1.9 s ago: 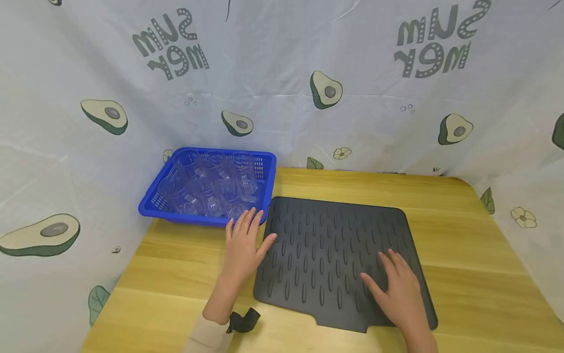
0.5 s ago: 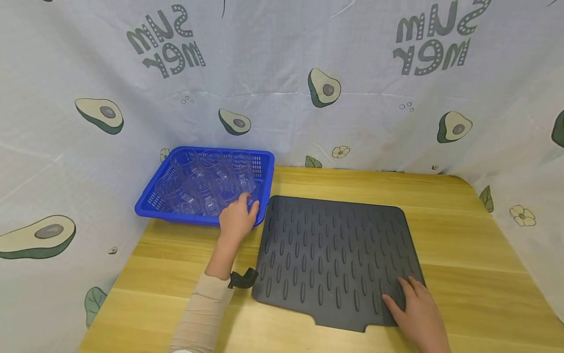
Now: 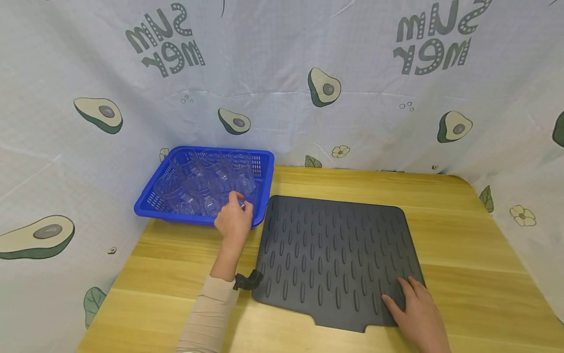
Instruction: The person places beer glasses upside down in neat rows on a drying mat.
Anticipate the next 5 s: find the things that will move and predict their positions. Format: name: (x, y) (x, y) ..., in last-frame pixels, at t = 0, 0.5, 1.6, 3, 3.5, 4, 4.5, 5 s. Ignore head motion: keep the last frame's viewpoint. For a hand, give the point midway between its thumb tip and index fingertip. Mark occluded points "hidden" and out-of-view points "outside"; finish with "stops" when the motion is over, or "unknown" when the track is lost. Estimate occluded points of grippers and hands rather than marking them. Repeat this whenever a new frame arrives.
clear beer mug with handle: (234, 200) (234, 198) (234, 191) (279, 204) (293, 210) (300, 216) (305, 221) (311, 225)
left hand: (251, 201) (242, 196) (226, 196) (260, 209) (273, 214) (280, 218) (285, 223) (289, 226)

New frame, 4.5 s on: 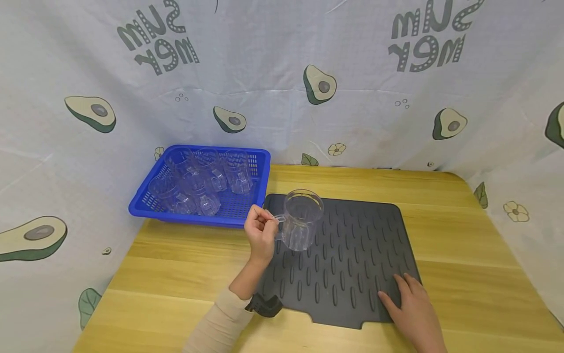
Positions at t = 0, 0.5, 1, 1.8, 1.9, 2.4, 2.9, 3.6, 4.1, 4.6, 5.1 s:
clear beer mug with handle: (301, 220) (307, 223) (310, 226) (313, 228) (313, 228) (315, 231) (321, 234) (322, 245) (323, 251) (325, 261) (327, 262)
left hand: (281, 221) (286, 224) (290, 226) (292, 229) (292, 229) (293, 230) (302, 232) (311, 227) (315, 237) (318, 245) (320, 237)

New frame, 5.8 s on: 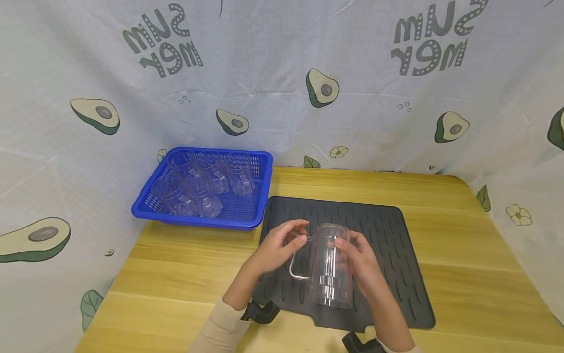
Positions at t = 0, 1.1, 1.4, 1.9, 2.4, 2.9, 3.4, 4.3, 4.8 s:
clear beer mug with handle: (331, 266) (332, 265) (333, 265) (335, 267) (334, 265) (335, 261) (338, 258) (350, 244) (365, 228)
left hand: (318, 231) (318, 237) (320, 238) (321, 243) (320, 244) (322, 244) (326, 241) (340, 229) (357, 214)
right hand: (351, 239) (352, 244) (352, 248) (352, 249) (351, 248) (352, 248) (355, 248) (368, 236) (385, 221)

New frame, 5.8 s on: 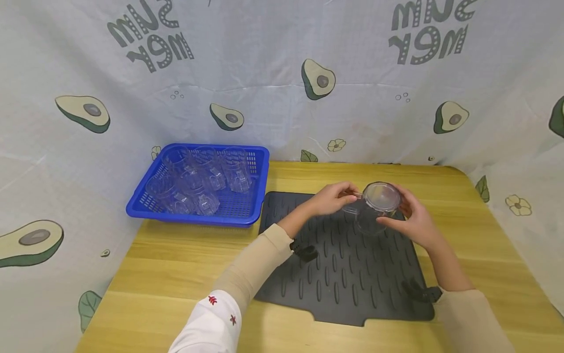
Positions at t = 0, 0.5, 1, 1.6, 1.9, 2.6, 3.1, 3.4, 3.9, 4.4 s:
left hand: (371, 197) (376, 193) (378, 192) (368, 188) (353, 189) (322, 205) (265, 202) (229, 198) (210, 198) (210, 200)
right hand: (396, 202) (400, 198) (402, 195) (409, 199) (420, 208) (421, 236) (402, 268) (398, 281) (397, 287) (396, 288)

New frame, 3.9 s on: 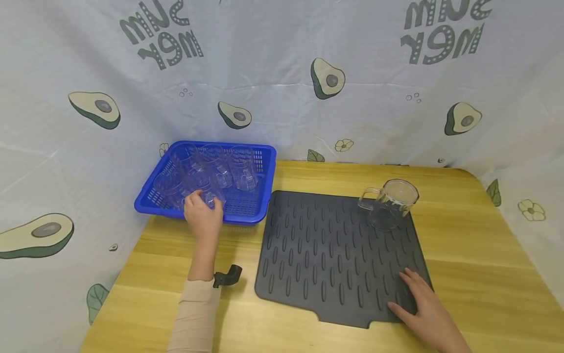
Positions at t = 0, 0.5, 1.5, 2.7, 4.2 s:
clear beer mug with handle: (211, 196) (210, 196) (206, 186) (235, 181) (291, 200)
left hand: (217, 196) (217, 198) (199, 186) (221, 189) (276, 201)

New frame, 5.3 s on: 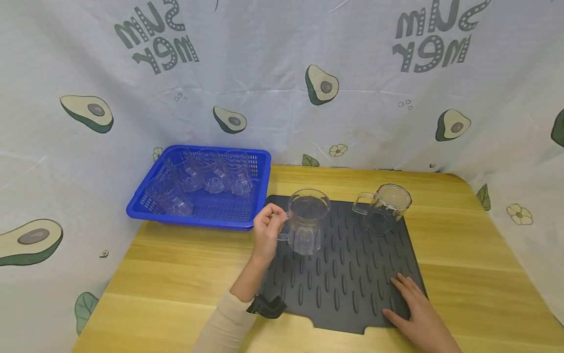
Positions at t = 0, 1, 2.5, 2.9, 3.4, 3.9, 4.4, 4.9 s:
clear beer mug with handle: (308, 222) (323, 232) (328, 233) (327, 233) (339, 240) (345, 260) (347, 272) (348, 273)
left hand: (295, 219) (309, 227) (313, 229) (313, 229) (322, 241) (329, 271) (332, 282) (328, 252)
right hand: (398, 297) (392, 283) (346, 259) (348, 257) (356, 243) (362, 239) (355, 248) (354, 245)

